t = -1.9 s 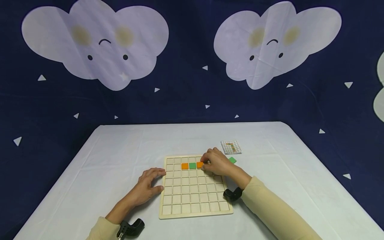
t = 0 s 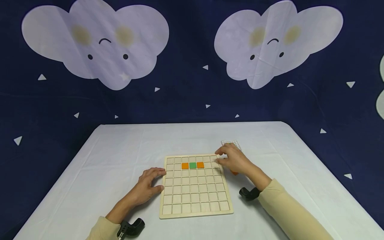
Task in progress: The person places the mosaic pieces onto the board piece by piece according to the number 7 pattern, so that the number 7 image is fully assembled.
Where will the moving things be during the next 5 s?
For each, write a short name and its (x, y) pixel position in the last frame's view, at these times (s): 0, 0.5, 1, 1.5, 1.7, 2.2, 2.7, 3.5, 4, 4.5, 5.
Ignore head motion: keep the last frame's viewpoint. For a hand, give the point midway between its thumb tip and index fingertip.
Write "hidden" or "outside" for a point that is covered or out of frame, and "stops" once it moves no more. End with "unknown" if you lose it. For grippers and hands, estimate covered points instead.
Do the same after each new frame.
right hand: (216, 158) (224, 159) (229, 162) (235, 162) stops

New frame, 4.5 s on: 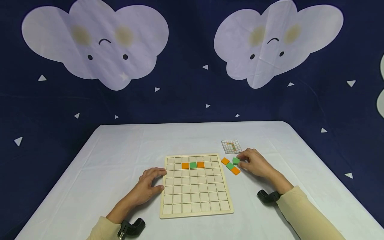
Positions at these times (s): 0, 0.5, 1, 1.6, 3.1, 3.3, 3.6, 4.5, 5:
green square mosaic tile: (236, 161) (234, 159) (230, 160) (226, 162) (209, 166) (207, 166) (206, 167) (203, 170) (202, 171)
right hand: (239, 162) (237, 160) (233, 161) (228, 163) (211, 167) (210, 167) (208, 168) (204, 171) (203, 172)

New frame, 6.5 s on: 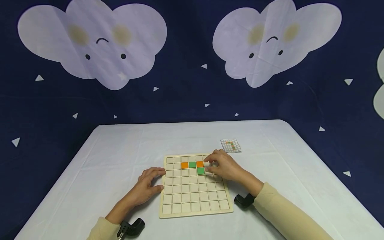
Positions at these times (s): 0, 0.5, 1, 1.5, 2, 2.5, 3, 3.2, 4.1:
right hand: (205, 167) (214, 162) (223, 162) (229, 165) (233, 168) (235, 170) (237, 170) (238, 170) (241, 169)

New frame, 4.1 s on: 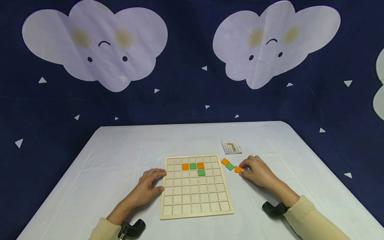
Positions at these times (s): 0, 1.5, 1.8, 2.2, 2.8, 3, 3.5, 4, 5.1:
orange square mosaic tile: (238, 170) (225, 169) (220, 170) (216, 172) (209, 176) (207, 177) (205, 177) (202, 179) (202, 180)
right hand: (241, 171) (228, 170) (224, 171) (219, 174) (212, 177) (210, 178) (207, 179) (204, 181) (204, 181)

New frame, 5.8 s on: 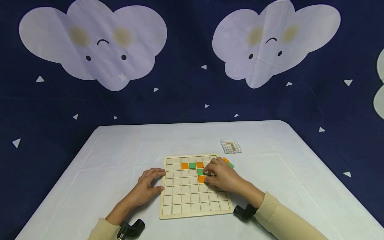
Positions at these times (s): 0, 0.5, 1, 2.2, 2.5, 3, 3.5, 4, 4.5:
right hand: (205, 177) (212, 170) (220, 167) (230, 167) stops

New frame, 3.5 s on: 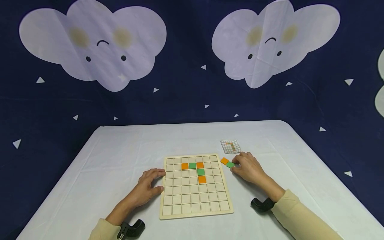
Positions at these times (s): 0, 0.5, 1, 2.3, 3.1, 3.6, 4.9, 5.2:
green square mosaic tile: (230, 165) (231, 165) (228, 163) (219, 170) (214, 176) (209, 182) (203, 187) (203, 188)
right hand: (233, 166) (234, 166) (231, 165) (222, 172) (217, 178) (212, 184) (205, 188) (205, 188)

